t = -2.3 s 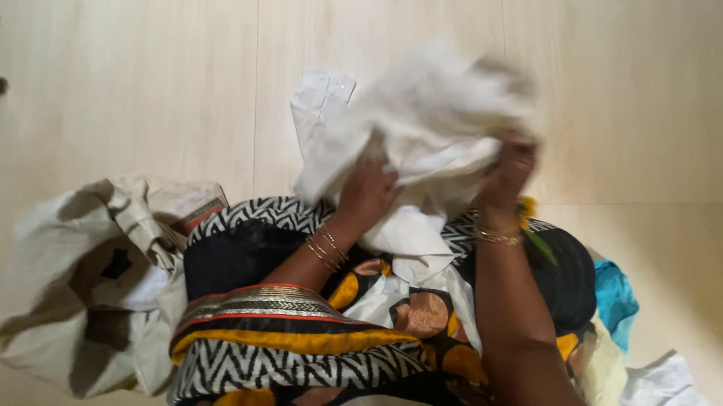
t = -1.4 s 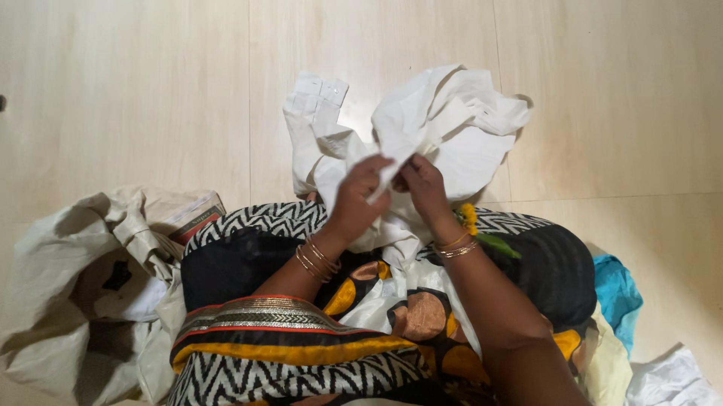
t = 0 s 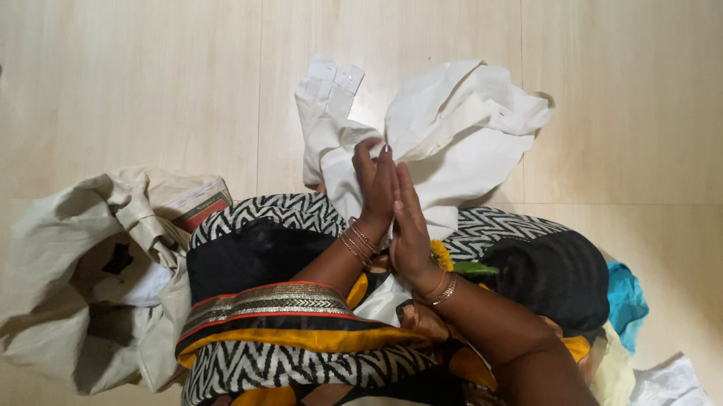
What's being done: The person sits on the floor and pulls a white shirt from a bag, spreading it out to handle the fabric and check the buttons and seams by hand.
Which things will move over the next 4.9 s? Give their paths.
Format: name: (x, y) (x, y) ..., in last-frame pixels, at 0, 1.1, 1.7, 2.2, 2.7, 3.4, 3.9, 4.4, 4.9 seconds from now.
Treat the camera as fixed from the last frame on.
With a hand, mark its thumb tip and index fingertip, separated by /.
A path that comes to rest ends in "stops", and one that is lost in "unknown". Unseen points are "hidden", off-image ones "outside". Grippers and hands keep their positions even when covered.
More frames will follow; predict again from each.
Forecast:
white shirt: (418, 144) (430, 154) (426, 148) (424, 151) (421, 154) (434, 155) (409, 171) (421, 170) (414, 169)
left hand: (385, 151)/(384, 143) (458, 247)/(455, 237) (417, 181)/(383, 140) (380, 150)/(388, 150) (395, 151)/(401, 156) (469, 245)/(465, 188) (440, 207)/(445, 163) (424, 188)/(400, 135) (392, 161)/(387, 127)
right hand: (402, 198)/(402, 162) (484, 146)/(482, 119) (431, 187)/(414, 148) (397, 188)/(381, 174) (433, 170)/(437, 154) (532, 128)/(539, 104) (456, 185)/(502, 137) (390, 202)/(412, 156) (392, 199)/(399, 154)

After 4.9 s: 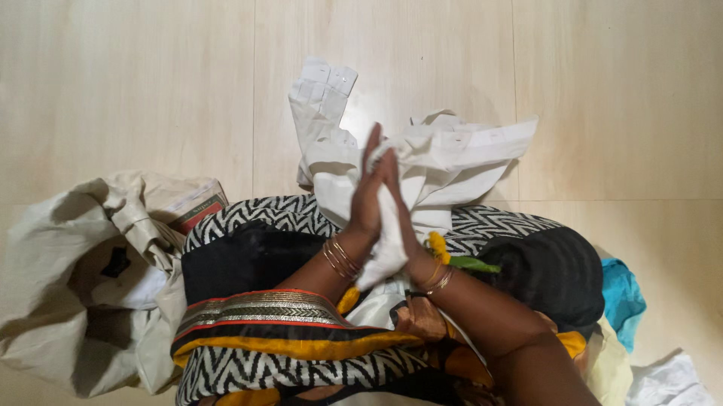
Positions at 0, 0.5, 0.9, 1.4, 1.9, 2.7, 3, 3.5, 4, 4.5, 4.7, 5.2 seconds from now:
white shirt: (404, 169) (397, 176) (396, 165) (399, 183) (415, 178) (397, 183) (410, 177) (398, 183) (409, 167) (434, 170) (441, 170) (423, 172)
left hand: (383, 162)/(377, 129) (419, 193)/(416, 159) (353, 153)/(360, 133) (431, 206)/(427, 161) (381, 172)/(395, 145) (411, 188)/(426, 165) (373, 169)/(399, 146) (438, 209)/(438, 171) (411, 195)/(425, 171) (366, 170)/(377, 146) (354, 161)/(365, 145) (391, 175)/(396, 157)
right hand: (383, 199)/(390, 155) (408, 185)/(425, 138) (375, 224)/(363, 179) (452, 171)/(447, 130) (389, 207)/(395, 157) (430, 170)/(441, 128) (376, 207)/(390, 159) (423, 161)/(444, 118) (502, 131)/(495, 136) (706, 153)/(675, 154) (709, 156)/(682, 154) (421, 188)/(443, 137)

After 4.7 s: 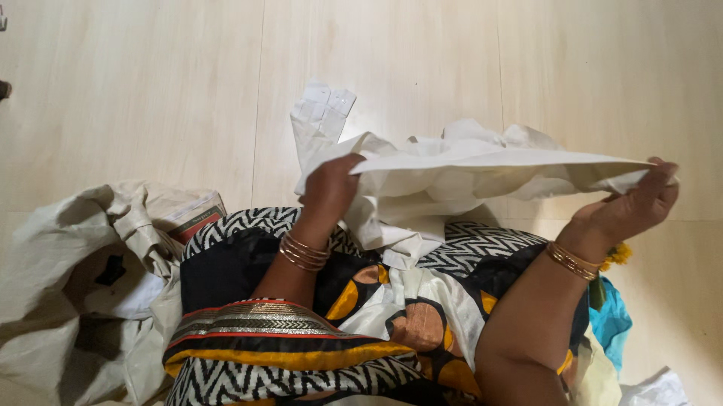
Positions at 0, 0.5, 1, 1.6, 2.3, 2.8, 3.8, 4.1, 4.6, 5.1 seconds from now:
white shirt: (435, 183) (418, 183) (411, 176) (401, 181) (398, 187) (399, 182) (404, 176) (404, 182) (402, 178) (412, 178)
left hand: (354, 173)/(365, 158) (389, 186)/(393, 168) (331, 146)/(329, 139) (364, 156)/(360, 147) (363, 154)/(358, 148) (371, 158)/(368, 146) (408, 205)/(419, 191) (351, 156)/(350, 142) (365, 159)/(331, 122) (389, 187)/(392, 165)
right hand: (675, 173)/(652, 172) (416, 198)/(437, 151) (505, 158)/(496, 141) (451, 186)/(454, 166) (356, 255)/(360, 246) (376, 253)/(372, 249) (430, 195)/(423, 178) (472, 173)/(467, 165) (483, 176)/(477, 160) (466, 176)/(469, 172)

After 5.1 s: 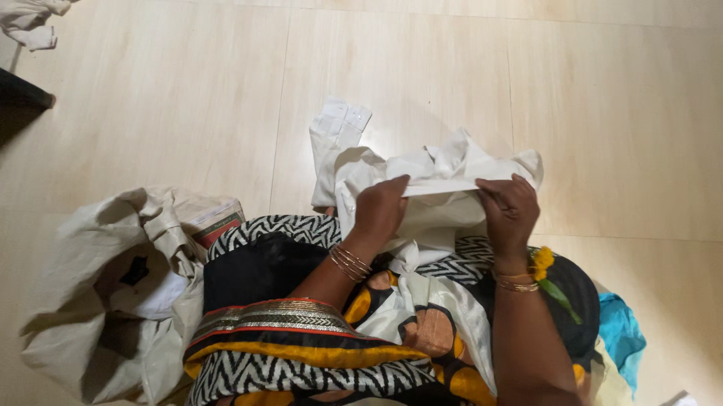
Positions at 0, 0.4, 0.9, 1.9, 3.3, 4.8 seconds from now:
white shirt: (427, 189) (425, 187) (437, 188) (447, 188) (442, 189) (448, 184)
left hand: (405, 198)/(407, 177) (402, 193)/(408, 174) (386, 184)/(392, 164) (447, 229)/(438, 174) (396, 194)/(402, 169) (426, 202)/(413, 175)
right hand: (479, 189)/(481, 185) (468, 192)/(478, 176) (511, 180)/(505, 163) (487, 202)/(476, 178) (532, 182)/(544, 156) (452, 211)/(449, 202)

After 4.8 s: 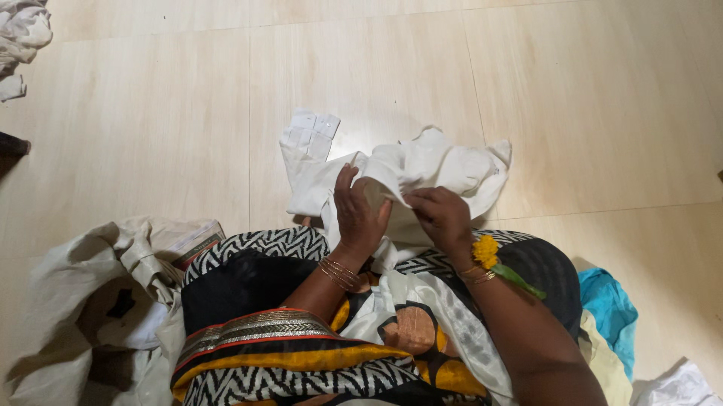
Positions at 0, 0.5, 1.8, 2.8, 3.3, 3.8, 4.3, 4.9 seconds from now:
left hand: (388, 201)/(367, 177) (373, 199)/(376, 186) (366, 185)/(360, 168) (364, 195)/(366, 180) (387, 210)/(391, 192) (346, 182)/(347, 166) (361, 194)/(367, 179) (389, 215)/(393, 204)
right hand: (413, 207)/(407, 199) (431, 192)/(425, 182) (533, 166)/(526, 147) (503, 164)/(523, 142) (399, 219)/(392, 187) (510, 164)/(502, 146) (441, 196)/(430, 172) (401, 211)/(390, 187)

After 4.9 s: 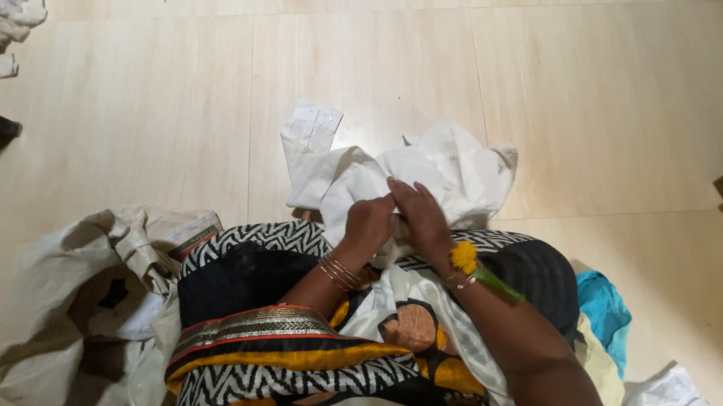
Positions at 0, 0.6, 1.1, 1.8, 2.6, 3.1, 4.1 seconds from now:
white shirt: (404, 178) (405, 177) (406, 182) (408, 182) (414, 181) (422, 185) (417, 187)
left hand: (391, 211)/(396, 200) (389, 206)/(392, 191) (356, 179)/(357, 165) (388, 198)/(369, 154) (338, 178)/(343, 158) (342, 158)/(343, 152) (399, 200)/(389, 152)
right hand: (404, 207)/(394, 182) (410, 208)/(403, 180) (455, 172)/(462, 150) (444, 191)/(427, 170) (534, 160)/(528, 145) (563, 150)/(570, 151) (530, 163)/(528, 158)

